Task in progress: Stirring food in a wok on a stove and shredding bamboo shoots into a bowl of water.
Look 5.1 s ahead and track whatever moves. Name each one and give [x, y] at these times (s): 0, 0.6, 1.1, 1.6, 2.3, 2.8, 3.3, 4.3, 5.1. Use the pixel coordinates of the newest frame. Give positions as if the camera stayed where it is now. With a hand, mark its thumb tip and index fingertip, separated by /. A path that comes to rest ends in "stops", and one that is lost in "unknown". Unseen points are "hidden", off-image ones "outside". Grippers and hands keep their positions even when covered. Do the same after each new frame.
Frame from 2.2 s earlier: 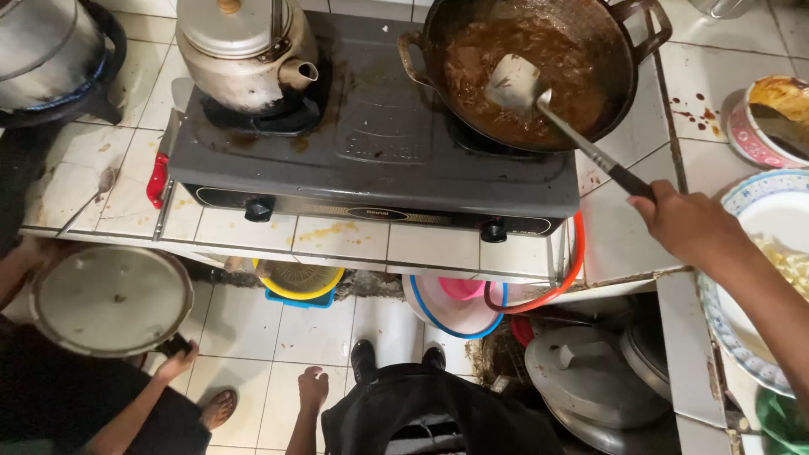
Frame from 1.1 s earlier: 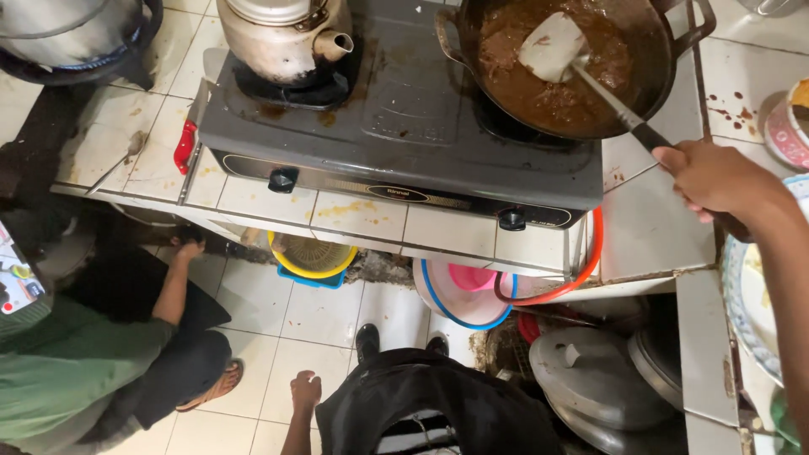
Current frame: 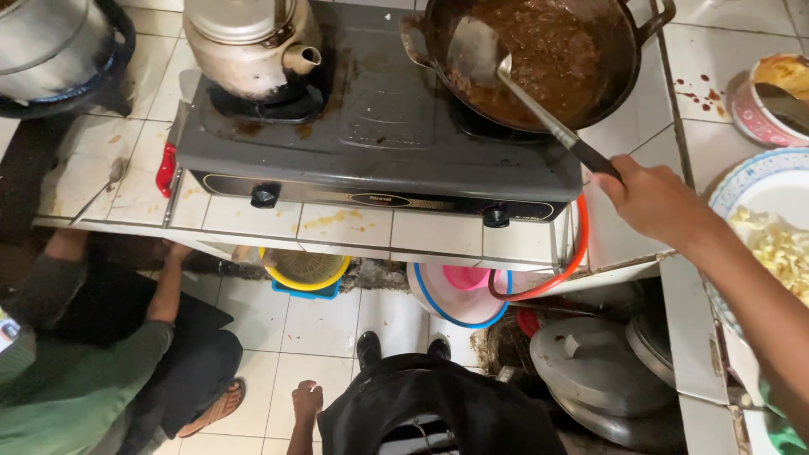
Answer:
metal spatula with dark handle: [549, 123] [594, 115] [596, 92] [593, 131] [593, 92] [619, 106] [588, 86] [619, 92] [625, 137]
left hand: [318, 386]/[311, 381] [318, 361]/[312, 354] [314, 383]/[307, 378] [317, 365]/[310, 359] [323, 380]/[315, 375] [319, 399]/[309, 396] [314, 388]/[306, 383] [318, 406]/[310, 402] [320, 391]/[314, 386]
right hand: [601, 176]/[615, 177] [615, 171]/[641, 166] [624, 158]/[649, 156] [629, 206]/[659, 201] [619, 154]/[647, 150] [640, 182]/[664, 170] [618, 155]/[640, 141] [638, 138]/[666, 126] unknown

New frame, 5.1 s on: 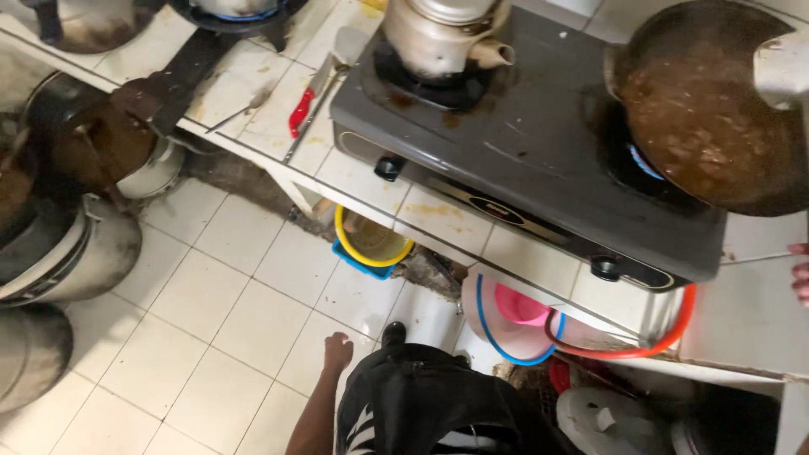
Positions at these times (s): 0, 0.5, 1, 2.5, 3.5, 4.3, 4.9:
metal spatula with dark handle: outside [783, 199] stops
left hand: [351, 337]/[346, 330] [341, 365]/[337, 358] [404, 283]/[404, 280] outside outside outside outside

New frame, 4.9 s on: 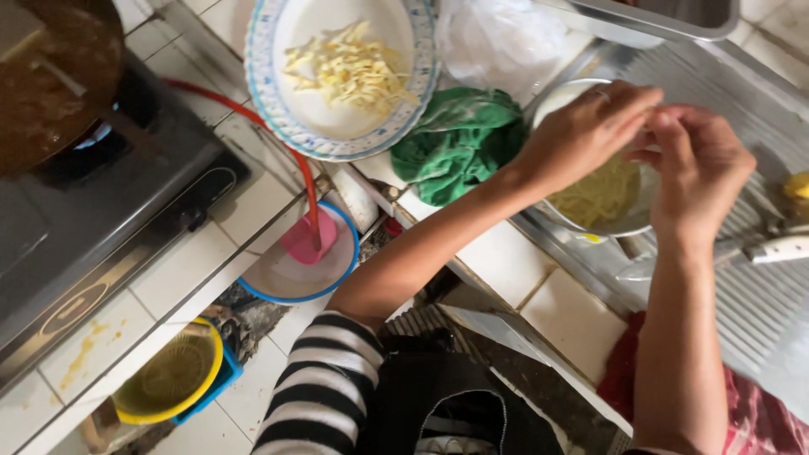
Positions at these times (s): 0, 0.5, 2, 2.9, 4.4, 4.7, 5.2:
pale bamboo shoot piece: hidden [642, 120] [602, 134] [641, 113] [629, 116] [627, 120] [619, 137]
left hand: [644, 123]/[650, 99] [636, 114]/[640, 102] [593, 137]/[580, 150] [602, 126]/[603, 133] [625, 112]/[628, 96] [614, 115]/[617, 117] [613, 120]/[618, 127]
right hand: [669, 122]/[665, 119] [655, 128]/[646, 125] [613, 135]/[626, 126] [678, 121]/[679, 109] [656, 114]/[639, 117] [640, 128]/[659, 110] [633, 129]/[652, 115]

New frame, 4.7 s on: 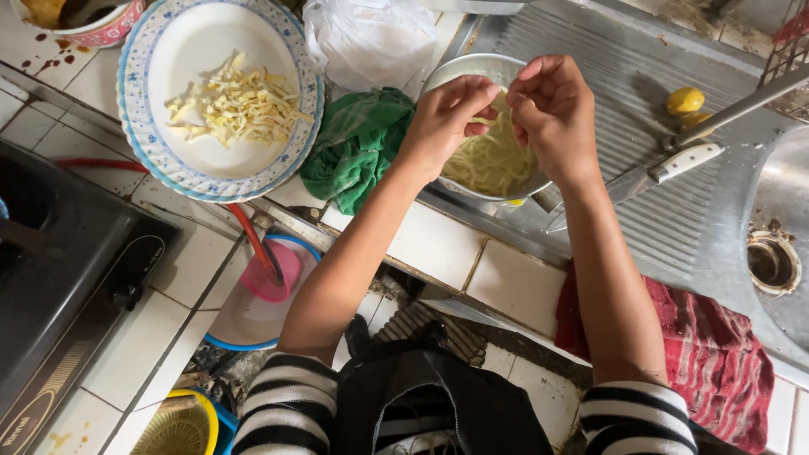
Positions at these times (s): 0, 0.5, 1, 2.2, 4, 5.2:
pale bamboo shoot piece: [502, 92] [501, 110] [492, 91] [503, 106] hidden hidden
left hand: [489, 90]/[495, 91] [489, 95]/[498, 100] [474, 95]/[489, 86] [494, 110]/[497, 115] outside outside
right hand: [515, 96]/[525, 76] [509, 99]/[521, 82] [512, 94]/[506, 78] [518, 109]/[524, 89] outside outside

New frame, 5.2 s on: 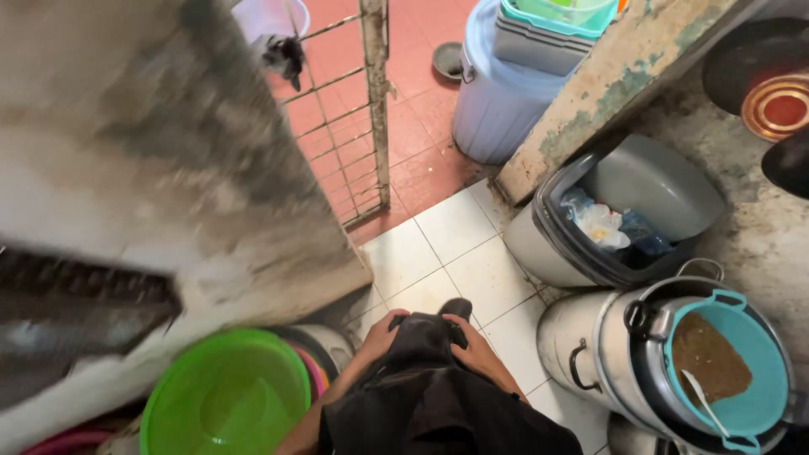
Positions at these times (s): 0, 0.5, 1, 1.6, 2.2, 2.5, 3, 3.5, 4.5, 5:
left hand: [407, 324]/[408, 312] [336, 310]/[334, 305] [328, 263]/[323, 254] [274, 221]/[263, 226] [295, 326]/[309, 337] [331, 348]/[336, 363] [400, 397]/[408, 407] [422, 337]/[427, 330] outside outside
right hand: [452, 344]/[446, 316] [367, 315]/[361, 305] [336, 254]/[331, 234] [289, 206]/[294, 214] [251, 219]/[245, 214] [262, 265]/[259, 267] [259, 302]/[256, 304] outside outside outside

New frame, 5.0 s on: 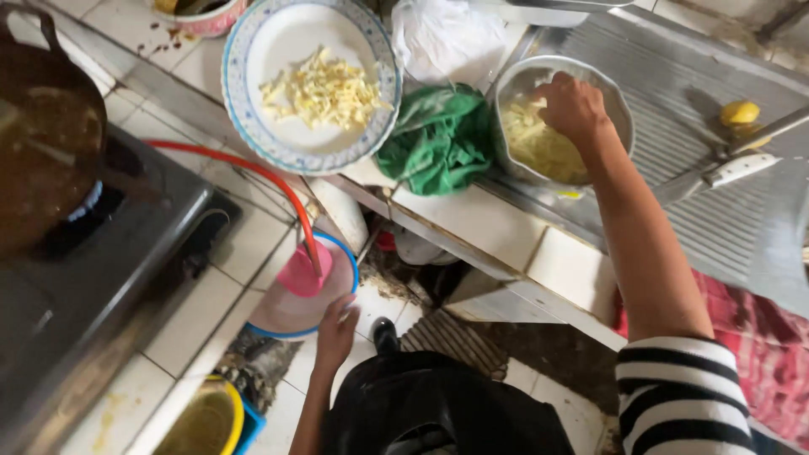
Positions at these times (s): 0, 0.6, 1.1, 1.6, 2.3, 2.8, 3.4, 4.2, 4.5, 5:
pale bamboo shoot piece: hidden hidden [585, 75] [559, 79] [580, 82] [575, 85] [578, 90] [569, 90] [555, 101] [535, 101]
left hand: [357, 313]/[352, 299] [553, 139]/[560, 109] [570, 108]/[563, 121] [556, 61]/[560, 62] [567, 93]/[566, 85] [565, 84]/[568, 74] [570, 95]/[574, 79] [556, 94]/[552, 88] [542, 103]/[537, 97] [518, 112]/[509, 107]
right hand: [545, 105]/[539, 98] [551, 112]/[557, 107] [582, 88]/[584, 82] [585, 85]/[579, 72] [587, 80]/[594, 75] [578, 87]/[573, 85] [586, 86]/[581, 94] [597, 83]/[590, 87] [585, 92]/[578, 95] [553, 102]/[542, 104]

